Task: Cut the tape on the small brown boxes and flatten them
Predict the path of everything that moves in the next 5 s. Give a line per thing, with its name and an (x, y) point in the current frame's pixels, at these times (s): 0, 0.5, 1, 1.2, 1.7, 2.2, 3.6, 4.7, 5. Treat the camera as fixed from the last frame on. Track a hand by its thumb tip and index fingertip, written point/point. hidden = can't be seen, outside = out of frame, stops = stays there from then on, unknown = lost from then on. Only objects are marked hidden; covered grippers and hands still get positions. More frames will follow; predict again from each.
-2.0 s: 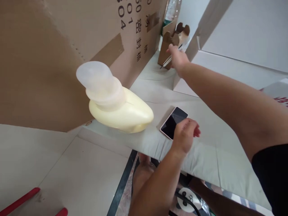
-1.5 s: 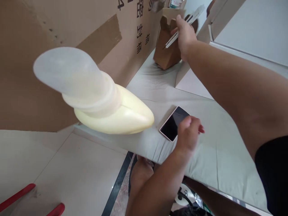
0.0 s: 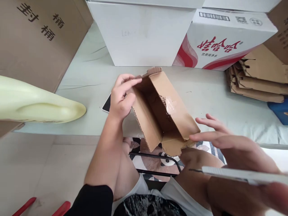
small brown cardboard box: (162, 111) (170, 108) (176, 101) (176, 99) (174, 99) (167, 109) (171, 94) (168, 100) (168, 99)
white utility knife: (245, 176) (231, 175) (232, 140) (232, 131) (219, 131) (217, 141) (242, 150) (214, 136) (212, 137)
left hand: (135, 94)/(141, 84) (136, 96)/(142, 84) (138, 92)/(135, 77) (136, 90)/(134, 78) (143, 95)/(136, 72) (151, 94)/(153, 83) (153, 98)/(160, 109) (161, 119)/(169, 107) (164, 132)/(176, 116)
right hand: (257, 177)/(207, 145) (233, 176)/(198, 152) unknown

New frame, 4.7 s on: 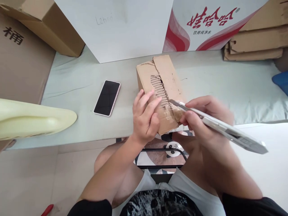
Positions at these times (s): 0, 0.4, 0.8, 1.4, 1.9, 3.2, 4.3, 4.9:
white utility knife: (216, 125) (213, 126) (208, 129) (205, 128) (204, 128) (210, 130) (216, 121) (219, 103)
left hand: (154, 114)/(162, 99) (159, 128)/(171, 108) (158, 125)/(170, 109) (159, 125)/(168, 108) stops
right hand: (184, 110)/(185, 109) (183, 112)/(177, 107) (178, 113)/(175, 110) (176, 112)/(173, 109) (176, 113)/(171, 110) (180, 114)/(175, 112) (181, 109)/(181, 105) (226, 95)/(196, 95)

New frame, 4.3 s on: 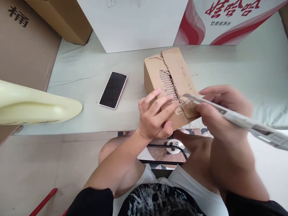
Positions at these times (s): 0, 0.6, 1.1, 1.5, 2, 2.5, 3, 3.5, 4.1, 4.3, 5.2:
white utility knife: (236, 119) (243, 100) (235, 104) (226, 120) (184, 108) (191, 106) (187, 108) (181, 106) (183, 107) (186, 109) (184, 106)
left hand: (172, 122)/(180, 105) (171, 120)/(180, 104) (170, 119)/(178, 103) (188, 124)/(191, 106) (202, 108)/(189, 107) (210, 116)/(201, 103) (207, 114)/(191, 105) (206, 112)/(196, 105) (205, 114)/(200, 106) (204, 112)/(200, 104) (205, 110)/(193, 102)
right hand: (195, 105)/(195, 100) (255, 91)/(215, 90) (232, 95)/(213, 92) (219, 130)/(226, 116) (217, 140)/(189, 126) (207, 124)/(202, 139) (208, 128)/(195, 132) (201, 122)/(203, 121) (207, 120)/(209, 129) (204, 120)/(209, 128) (200, 120)/(186, 122)

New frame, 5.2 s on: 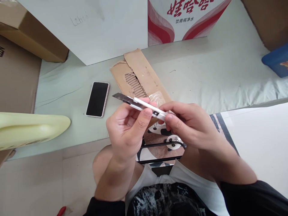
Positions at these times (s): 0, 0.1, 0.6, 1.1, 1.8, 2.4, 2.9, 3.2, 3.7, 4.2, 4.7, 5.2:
white utility knife: (143, 107) (143, 107) (147, 109) (137, 104) (139, 108) (107, 110) (69, 114) (39, 129) (27, 139) hidden (137, 129) (138, 126)
scrap of clear tape: hidden hidden hidden hidden (171, 110) (212, 90) (195, 114) (186, 127) (178, 135) (189, 133) (159, 128) (163, 136)
left hand: (152, 108)/(148, 102) (152, 107)/(148, 102) (157, 113)/(155, 106) (146, 105)/(144, 99) (158, 113)/(151, 106) (127, 112)/(106, 106) (73, 122)/(53, 106) (43, 137)/(22, 119) (34, 146)/(12, 125) (99, 133)/(89, 129) (165, 130)/(159, 135) (176, 136)/(166, 135)
right hand: (160, 116)/(155, 119) (158, 120)/(156, 122) (156, 121)/(168, 123) (157, 121)/(158, 113) (166, 107)/(168, 116) (214, 77)/(210, 93) (201, 108)/(196, 108) (187, 119)/(185, 119) (174, 130)/(177, 132) (186, 127)/(179, 123) (158, 126)/(156, 125) (175, 137)/(159, 141)

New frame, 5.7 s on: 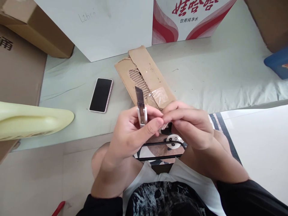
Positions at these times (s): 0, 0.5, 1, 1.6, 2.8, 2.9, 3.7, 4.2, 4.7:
white utility knife: (142, 112) (144, 124) (146, 142) (138, 120) (77, 117) (82, 116) (98, 122) (154, 145) (183, 121)
scrap of clear tape: (165, 125) (168, 119) (174, 123) (171, 125) hidden hidden hidden hidden hidden
left hand: (170, 122)/(164, 119) (173, 123)/(160, 126) (176, 130)/(177, 131) (178, 126)/(165, 128) (89, 92)/(104, 102) (92, 92)/(102, 100) (89, 94)/(108, 104) (137, 118)/(172, 111) (138, 108)/(142, 103)
right hand: (172, 121)/(162, 128) (165, 124)/(168, 119) (167, 127)/(173, 126) (167, 124)/(167, 128) (171, 143)/(166, 143) (171, 146)/(167, 143) (179, 145)/(172, 146) (153, 174)/(159, 144) unknown

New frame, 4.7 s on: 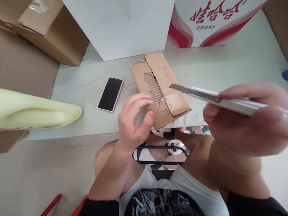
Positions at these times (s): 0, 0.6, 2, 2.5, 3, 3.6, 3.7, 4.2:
small brown cardboard box: (160, 90) (160, 88) (161, 89) (160, 89) (163, 89) (166, 90) stops
white utility knife: (206, 132) (238, 109) (209, 126) (213, 128) (221, 124) (233, 120) (233, 121) (234, 117)
left hand: (152, 112)/(156, 107) (158, 113)/(159, 102) (163, 117)/(167, 102) (164, 116)/(168, 102) (165, 118)/(169, 103) (169, 119)/(172, 104) stops

